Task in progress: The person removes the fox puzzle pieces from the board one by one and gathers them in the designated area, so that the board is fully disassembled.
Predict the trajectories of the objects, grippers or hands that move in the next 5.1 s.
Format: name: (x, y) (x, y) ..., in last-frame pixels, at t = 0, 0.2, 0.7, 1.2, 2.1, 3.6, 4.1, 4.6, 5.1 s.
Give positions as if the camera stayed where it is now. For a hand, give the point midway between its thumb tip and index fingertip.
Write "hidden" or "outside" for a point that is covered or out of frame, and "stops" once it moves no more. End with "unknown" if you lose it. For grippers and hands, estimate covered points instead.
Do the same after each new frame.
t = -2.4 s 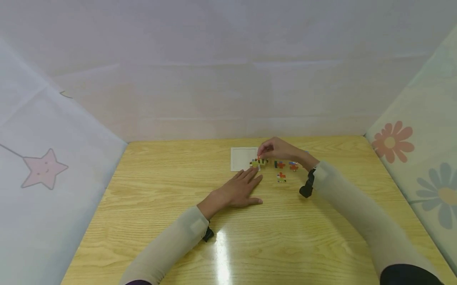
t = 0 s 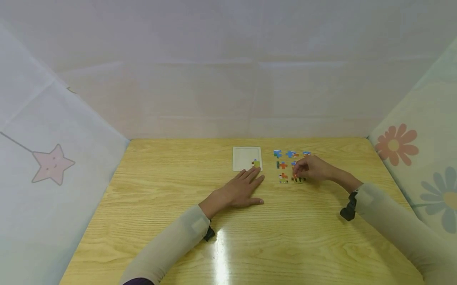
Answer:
right hand: (290, 175) (290, 175) (290, 176) (283, 170) (262, 159) (251, 161) stops

